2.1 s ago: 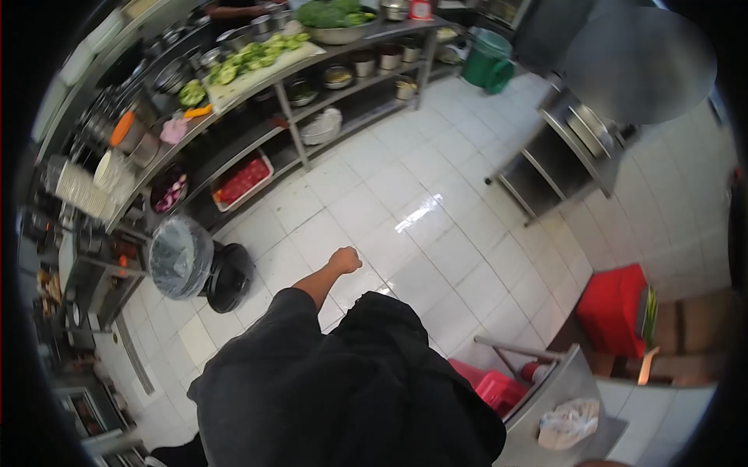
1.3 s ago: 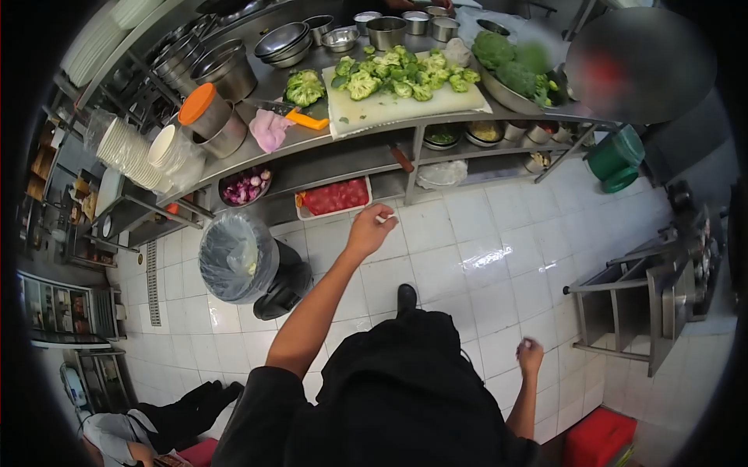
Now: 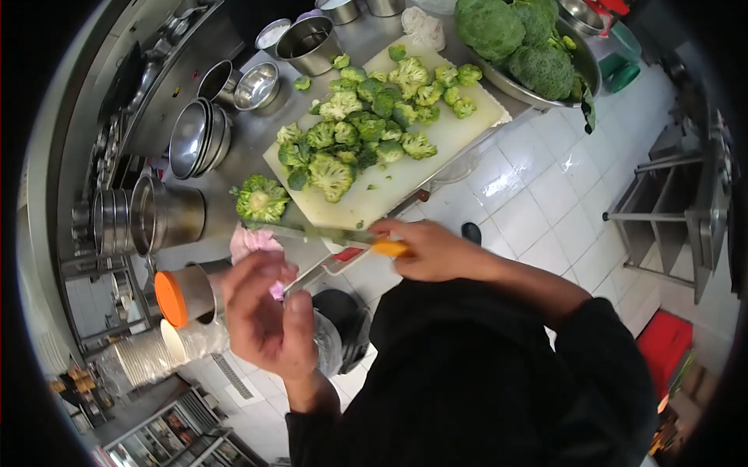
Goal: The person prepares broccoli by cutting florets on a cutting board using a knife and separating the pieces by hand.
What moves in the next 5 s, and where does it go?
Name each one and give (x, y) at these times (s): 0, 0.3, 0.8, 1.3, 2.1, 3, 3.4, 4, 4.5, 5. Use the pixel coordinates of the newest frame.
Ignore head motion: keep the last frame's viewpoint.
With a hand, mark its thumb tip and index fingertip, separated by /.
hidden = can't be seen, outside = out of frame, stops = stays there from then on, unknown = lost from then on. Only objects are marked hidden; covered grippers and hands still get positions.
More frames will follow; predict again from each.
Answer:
knife with orange handle: (345, 237) (551, 180) (567, 186) (557, 171) (558, 176) (567, 169) (570, 174) (561, 169) (554, 165) (556, 160)
pale-stemmed broccoli floret: (418, 145) (427, 129) (439, 109) (428, 119) hidden hidden hidden hidden hidden hidden
pair of small broccoli florets: (463, 82) (463, 82) (463, 82) (463, 82) (463, 82) (423, 43) (593, 39) hidden hidden hidden
dark green broccoli floret: hidden hidden hidden hidden hidden hidden hidden (410, 147) (423, 121) (435, 98)
left hand: (289, 289)/(270, 265) (479, 137)/(465, 108) (467, 112)/(456, 103) (451, 119)/(444, 107) (602, 45)/(592, 24) (428, 52)/(408, 36) (581, 47)/(579, 23) (401, 66)/(410, 44) (437, 115)/(436, 86) (445, 108)/(438, 80)
right hand: (399, 262)/(377, 229) (567, 229)/(565, 211) (580, 229)/(579, 215) (570, 214)/(566, 199) (564, 207)/(559, 191) (579, 206)/(574, 191) (579, 212)/(574, 197) (578, 209)/(573, 195) (570, 207)/(566, 194) (570, 199)/(565, 190)

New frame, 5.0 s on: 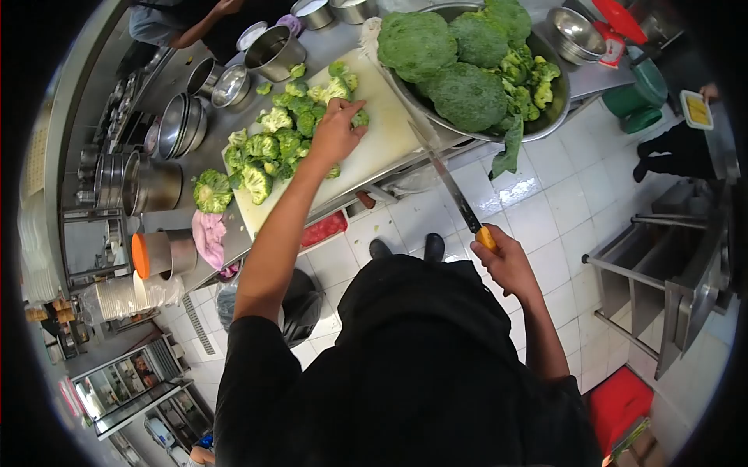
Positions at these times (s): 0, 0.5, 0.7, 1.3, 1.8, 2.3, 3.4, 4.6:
knife with orange handle: (460, 201) (462, 201) (453, 206) (445, 200) (449, 209) (443, 201) (447, 193) (433, 175)
dark green broccoli floret: (359, 118) (370, 123) (368, 128) (376, 131) (370, 73) hidden hidden hidden
left hand: (363, 130)/(362, 100) (368, 133)/(365, 109) (355, 142)/(358, 125) (364, 146)/(366, 129) (359, 93)/(356, 73) (444, 17)/outside (548, 77)/(550, 52) (302, 60)/(302, 61)
right hand: (476, 245)/(480, 233) (483, 246)/(490, 228) (482, 250)/(488, 232) (471, 242)/(480, 227) (474, 249)/(482, 235) (459, 242)/(469, 235) (458, 228)/(466, 223) (437, 220)/(448, 214)

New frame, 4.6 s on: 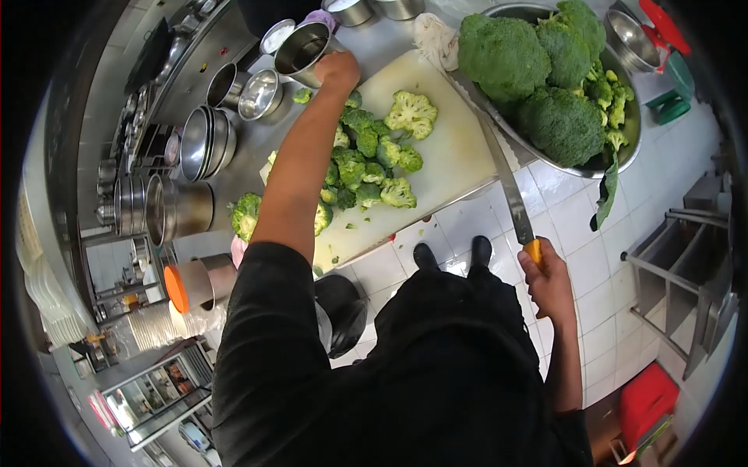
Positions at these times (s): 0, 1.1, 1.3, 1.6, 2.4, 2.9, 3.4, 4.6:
knife with orange handle: (515, 204) (489, 200) (498, 204) (507, 216) (522, 215) (527, 238) (507, 257) (517, 249)
tiny broccoli floret: hidden (286, 89) (353, 44) hidden hidden hidden hidden hidden
tiny green broccoli piece: (302, 96) (306, 85) (392, 34) hidden hidden hidden hidden hidden
medium broccoli floret: (397, 193) (397, 193) (397, 193) (397, 193) (397, 193) (408, 189) (413, 195) (550, 95)
left hand: (345, 63)/(343, 63) (305, 86)/(300, 88) (387, 50)/(372, 42) (640, 127)/(638, 101) (407, 214)/(393, 188) (408, 207)/(393, 191) (413, 211)/(400, 195) (540, 119)/(522, 86)
right hand: (522, 255)/(529, 246) (494, 247)/(504, 236) (504, 247)/(512, 235) (514, 250)/(519, 236) (539, 257)/(540, 250) (552, 281)/(556, 263) (545, 297)/(549, 279) (538, 293)/(543, 278)

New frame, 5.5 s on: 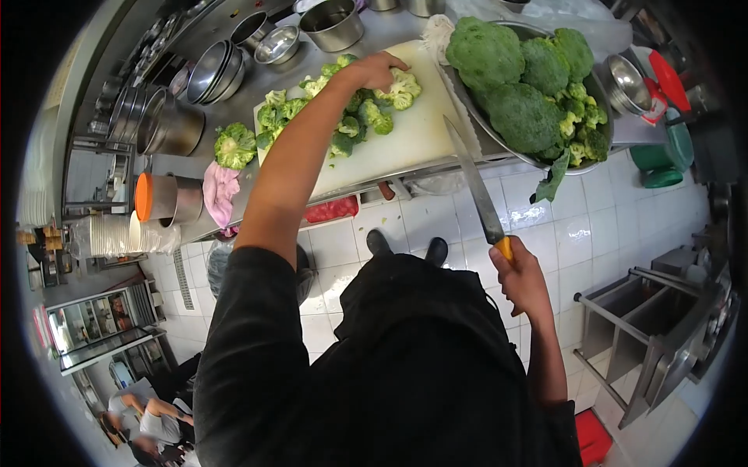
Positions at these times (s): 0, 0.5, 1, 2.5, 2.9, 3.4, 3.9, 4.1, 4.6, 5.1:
knife with orange handle: (485, 208) (460, 184) (486, 202) (476, 224) (466, 220) (453, 199) (484, 220) (504, 229) (492, 208) (489, 212)
large pale broccoli floret: (400, 89) (403, 85) (424, 106) hidden hidden hidden hidden hidden hidden hidden
left hand: (385, 86)/(404, 68) (386, 79)/(385, 68) (402, 105)/(417, 93) (393, 152)/(386, 135) (387, 156)/(383, 140) (385, 158)/(387, 142) (404, 151)/(407, 125) (418, 146)/(410, 126) (423, 140)/(425, 115) (609, 121)/(618, 99)
right hand: (493, 252)/(499, 249) (466, 219)/(475, 224) (499, 249)/(510, 246) (500, 271)/(512, 263) (491, 266)/(504, 258) (473, 235)/(485, 223) (505, 254)/(515, 262) (520, 268)/(527, 276) (496, 248)/(500, 254) (489, 246)/(493, 252)

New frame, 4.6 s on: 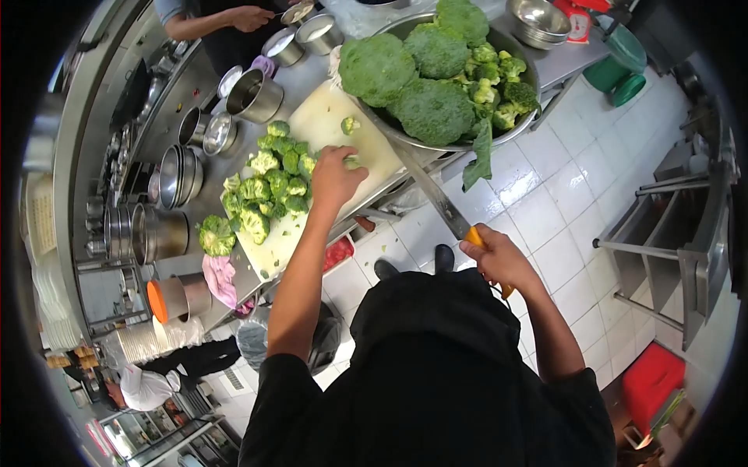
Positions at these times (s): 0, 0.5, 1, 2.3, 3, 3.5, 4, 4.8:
knife with orange handle: (445, 208) (445, 213) (445, 207) (442, 206) (425, 203) (411, 194) (432, 217) (436, 214)
round-topped broccoli floret: (278, 130) (278, 130) (278, 130) hidden (348, 142) (351, 139) (323, 103) hidden
left hand: (360, 173)/(353, 149) (515, 67)/(513, 38) (355, 131)/(348, 118) (283, 118)/(281, 109) (350, 133)/(342, 131) (357, 136)/(346, 132) (318, 97)/(308, 94) (280, 128)/(267, 113)
right hand: (462, 244)/(472, 246) (455, 245)/(465, 247) (464, 245)/(475, 245) (464, 247)/(476, 246) (454, 240)/(463, 232) (444, 239)/(454, 233) (460, 257)/(471, 246) (460, 252)/(468, 242)

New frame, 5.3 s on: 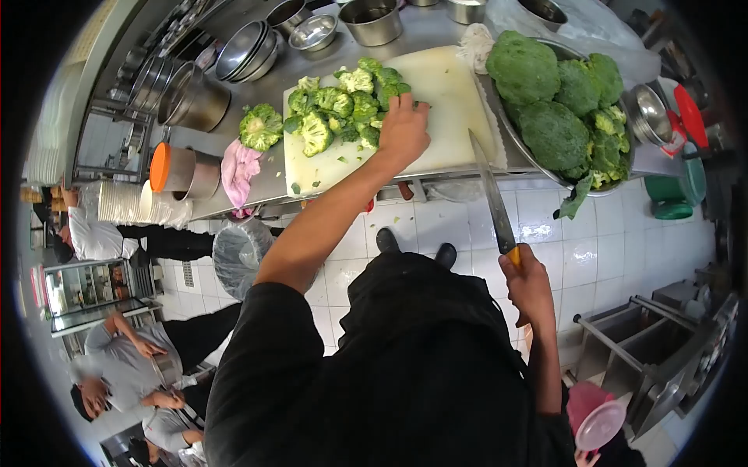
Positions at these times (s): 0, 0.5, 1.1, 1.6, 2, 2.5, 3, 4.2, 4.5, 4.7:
knife with orange handle: (499, 216) (498, 213) (498, 199) (496, 199) (511, 242) (485, 187) (450, 195) (472, 182) (482, 176) (482, 173)
leafy broccoli floret: (409, 107) (413, 101) (376, 106) (520, 12) hidden hidden hidden hidden hidden hidden
small broccoli scrap: hidden hidden hidden hidden hidden hidden (410, 51) (420, 74) (423, 80) (423, 51)
left hand: (422, 134)/(425, 108) (416, 128)/(420, 104) (355, 105)/(363, 72) outside (591, 46)/(566, 33) (402, 70)/(418, 54) (400, 60)/(413, 49) (397, 110)/(432, 79) (399, 98)/(428, 72) (410, 71)/(429, 42)
right hand: (503, 259)/(510, 255) (502, 259)/(510, 256) (503, 244)/(511, 235) (499, 242)/(506, 240) (497, 247)/(503, 250) (485, 227)/(498, 221) (441, 239)/(450, 242) (468, 224)/(475, 230) (483, 216)/(492, 214) (487, 213)/(496, 214)

